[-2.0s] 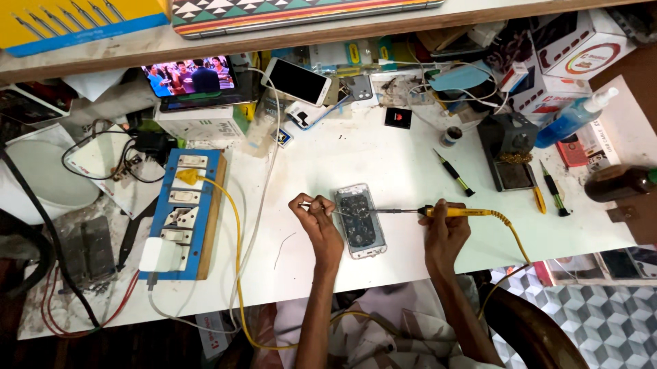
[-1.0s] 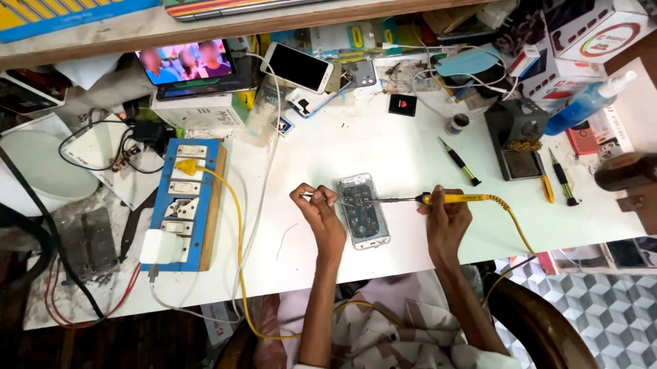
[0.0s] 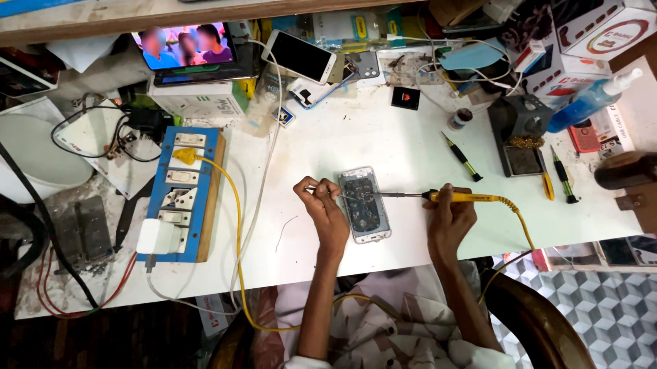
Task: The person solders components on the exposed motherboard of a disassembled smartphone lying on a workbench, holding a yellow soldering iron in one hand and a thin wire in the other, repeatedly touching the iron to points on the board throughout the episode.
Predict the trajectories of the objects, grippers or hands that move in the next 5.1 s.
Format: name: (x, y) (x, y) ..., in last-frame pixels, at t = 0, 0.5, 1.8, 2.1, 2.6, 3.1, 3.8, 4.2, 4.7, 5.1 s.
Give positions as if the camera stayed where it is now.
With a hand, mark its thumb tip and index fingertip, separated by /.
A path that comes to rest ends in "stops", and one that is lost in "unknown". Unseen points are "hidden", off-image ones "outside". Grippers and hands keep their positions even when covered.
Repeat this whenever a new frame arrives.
yellow soldering iron: (443, 196) (447, 200) (434, 216) (431, 218) (432, 223) (439, 211) (434, 203) stops
left hand: (320, 184)/(320, 184) (320, 184)/(321, 185) (323, 183)/(323, 184) (323, 182)/(324, 184) (321, 185)/(320, 186) (321, 185)/(319, 186) (313, 185)/(316, 184) (311, 184)/(313, 184) (310, 181)/(311, 180) (306, 178)/(310, 179)
right hand: (447, 186)/(441, 192) (452, 189)/(445, 196) (431, 206)/(437, 210) (426, 209)/(434, 214) (428, 212)/(434, 220) (440, 200)/(439, 207) (436, 191)/(430, 200) (436, 191)/(429, 202) (433, 186)/(426, 198) (432, 189)/(425, 198)

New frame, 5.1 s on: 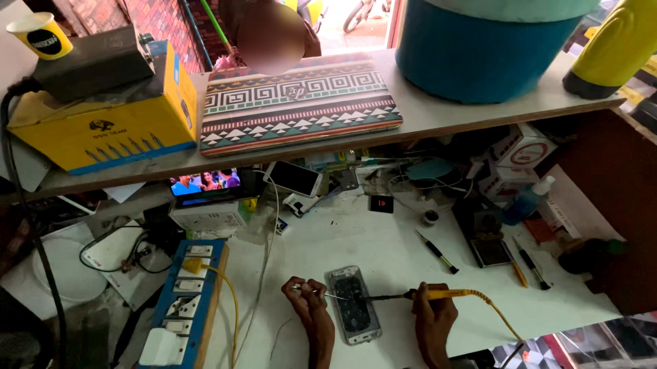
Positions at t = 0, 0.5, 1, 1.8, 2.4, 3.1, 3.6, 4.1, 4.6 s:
yellow soldering iron: (425, 294) (415, 293) (405, 281) (427, 282) (435, 294) (431, 293) (428, 292) (424, 291) (431, 291)
thin metal tweezers: (318, 292) (318, 287) (333, 290) stops
left hand: (302, 281)/(306, 281) (306, 278)/(308, 276) (334, 272)/(338, 265) (320, 271)/(324, 260) (315, 276)/(323, 271) (309, 276)/(317, 274) (310, 278)/(319, 279) stops
right hand: (423, 283)/(419, 293) (406, 283)/(412, 291) (391, 274)/(401, 279) (422, 270)/(420, 279) (437, 282)/(431, 290) (430, 282)/(426, 292) (428, 281)/(423, 289) (424, 281)/(420, 292) (430, 279)/(426, 288)

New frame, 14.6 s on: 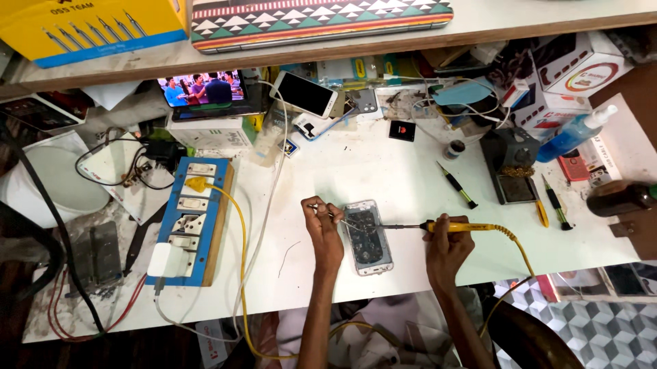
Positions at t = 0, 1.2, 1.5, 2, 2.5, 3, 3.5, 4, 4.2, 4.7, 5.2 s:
yellow soldering iron: (440, 227) (442, 223) (443, 225) (447, 232) (442, 228) (448, 231) (443, 234) (478, 245) (564, 229) (569, 193) (586, 189)
right hand: (445, 214)/(436, 224) (446, 211)/(438, 221) (446, 213)/(438, 222) (451, 220)/(444, 232) (445, 216)/(441, 225) (451, 219)/(445, 225) (448, 221)/(444, 231) (485, 233)/(482, 237) (580, 214)/(575, 224) (570, 168)/(563, 186) (598, 177)/(607, 181)

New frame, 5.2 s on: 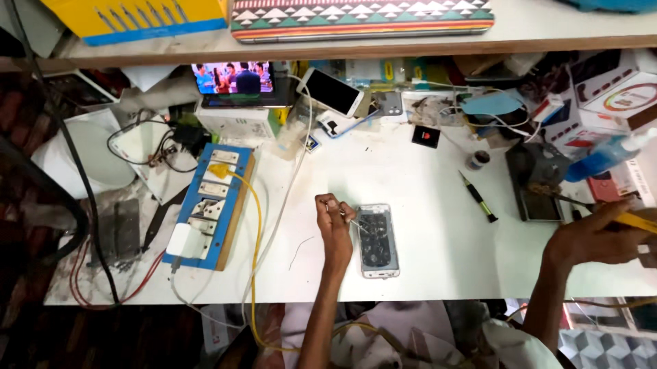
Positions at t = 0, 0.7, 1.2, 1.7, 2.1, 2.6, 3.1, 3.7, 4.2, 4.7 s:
yellow soldering iron: (614, 214) (610, 205) (617, 212) (546, 241) (522, 247) (469, 240) (458, 238) stops
right hand: (628, 203)/(638, 209) (605, 199)/(600, 206) (612, 210)/(612, 213) (572, 233)/(551, 250) (535, 236)/(517, 249) (475, 227)/(463, 236) (461, 227)/(448, 234) stops

